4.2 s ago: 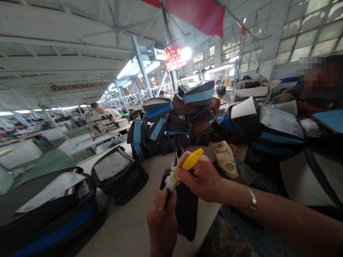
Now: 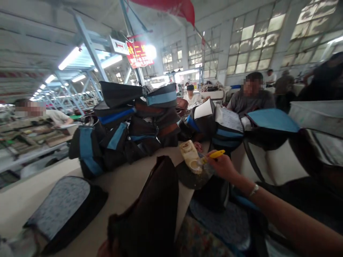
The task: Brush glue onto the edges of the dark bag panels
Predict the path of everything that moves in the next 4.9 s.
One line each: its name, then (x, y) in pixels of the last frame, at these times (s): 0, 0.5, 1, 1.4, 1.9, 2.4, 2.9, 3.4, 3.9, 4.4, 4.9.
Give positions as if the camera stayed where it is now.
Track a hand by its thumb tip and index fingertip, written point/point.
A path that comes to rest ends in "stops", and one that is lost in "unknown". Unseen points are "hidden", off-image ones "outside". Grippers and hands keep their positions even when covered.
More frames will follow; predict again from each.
yellow-handled glue brush: (211, 156) (196, 160) (199, 167) (196, 165) (154, 182) (157, 180) (156, 173) (149, 167) (165, 177) (158, 184) (133, 202)
black bag with royal blue stripe: hidden hidden (142, 198) (147, 204) (150, 209) (151, 207) (150, 205) (149, 205) (142, 220) (145, 225) (142, 235)
right hand: (206, 156)/(206, 157) (192, 162)/(194, 162) (197, 168)/(195, 169) (192, 167)/(192, 169) (150, 191)/(150, 190) (150, 189)/(154, 189) (151, 182)/(161, 181) (149, 177)/(157, 177) (157, 180)/(159, 181) (146, 191)/(143, 193) (113, 211)/(110, 213)

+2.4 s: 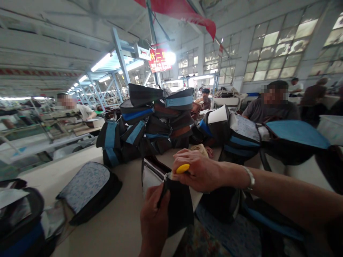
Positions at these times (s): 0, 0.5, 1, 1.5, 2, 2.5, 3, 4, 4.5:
yellow-handled glue brush: (180, 171) (177, 165) (172, 159) (187, 168) (184, 171) (165, 182) (164, 175) (212, 171) (183, 187)
black bag with royal blue stripe: (168, 196) (166, 195) (167, 194) (156, 208) (161, 211) (160, 217) (157, 218) (141, 210) (152, 215)
left hand: (168, 192)/(169, 186) (172, 200)/(177, 192) (171, 200)/(174, 194) (123, 228)/(122, 227) (139, 209)/(139, 217) (141, 204)/(139, 216) (127, 212)/(126, 217) (169, 201)/(166, 198) (159, 210)/(158, 209)
right hand: (174, 177)/(176, 178) (173, 172)/(181, 172) (171, 168)/(179, 169) (180, 170)/(181, 171) (173, 176)/(171, 177) (149, 186)/(148, 185) (155, 181)/(152, 181) (203, 173)/(202, 172) (173, 193)/(172, 195)

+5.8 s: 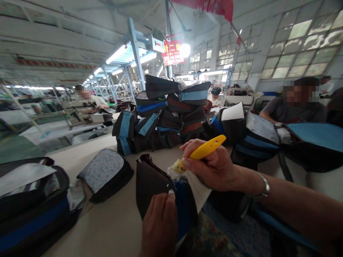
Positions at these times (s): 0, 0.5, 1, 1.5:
yellow-handled glue brush: (197, 153) (172, 175) (201, 140) (201, 167)
black bag with royal blue stripe: (165, 194) (163, 196) (169, 187) (162, 195)
left hand: (173, 202)/(176, 199) (180, 207)/(185, 206) (155, 193)/(155, 191) (142, 222)/(137, 210)
right hand: (183, 165)/(186, 169) (173, 180)/(180, 181) (189, 143)/(190, 147) (196, 166)/(196, 168)

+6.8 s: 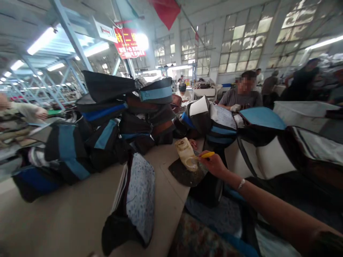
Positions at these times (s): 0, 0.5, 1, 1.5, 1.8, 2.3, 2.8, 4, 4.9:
yellow-handled glue brush: (205, 156) (194, 159) (197, 162) (190, 149) (159, 179) (155, 183) (153, 177) (157, 184) (84, 238)
black bag with floral panel and light blue stripe: (131, 202) (134, 202) (137, 201) (144, 199) (146, 200) (146, 199) (146, 199) (124, 220) outside
right hand: (199, 157)/(199, 158) (189, 160)/(191, 159) (194, 167)/(192, 168) (183, 155)/(182, 155) (152, 187)/(153, 186) (147, 190)/(151, 191) (147, 184)/(153, 184) (147, 193)/(148, 196) outside

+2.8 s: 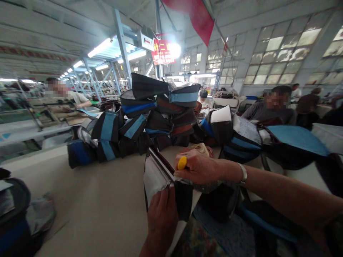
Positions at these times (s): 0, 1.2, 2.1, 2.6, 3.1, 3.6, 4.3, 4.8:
yellow-handled glue brush: (181, 165) (188, 169) (150, 184) (144, 195) (200, 166) (188, 185) (158, 209) (179, 183)
black bag with floral panel and light blue stripe: (166, 186) (147, 198) (144, 236) (137, 238) (119, 216) (115, 214) (126, 224) (131, 223)
left hand: (171, 195)/(174, 188) (152, 244)/(131, 238) (126, 225)/(125, 210) (102, 238)/(101, 222) (94, 207)/(91, 197) (140, 223)/(140, 220) (140, 229)/(141, 238) (140, 222)/(135, 215)
right hand: (176, 170)/(180, 171) (179, 174)/(179, 178) (137, 194)/(133, 200) (133, 206)/(132, 208) (196, 164)/(196, 164) (182, 186)/(181, 187) (153, 218)/(155, 217) (168, 191)/(170, 193)

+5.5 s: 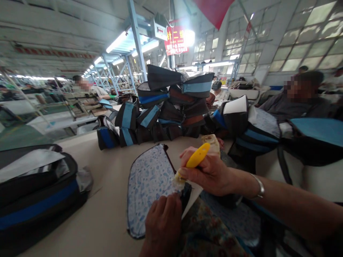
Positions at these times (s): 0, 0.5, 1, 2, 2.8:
yellow-handled glue brush: (192, 163) (181, 167) (190, 186) (182, 168) (163, 165)
black bag with floral panel and light blue stripe: (155, 187) (157, 184) (154, 184) (156, 196) (161, 201)
left hand: (173, 202)/(177, 197) (175, 201)/(180, 199) (171, 197)/(173, 194) (130, 213)/(129, 203) (143, 186)/(143, 180)
right hand: (181, 172)/(185, 178) (178, 173)/(185, 177) (184, 190)/(190, 194) (175, 168)/(175, 170) (145, 170)/(145, 170)

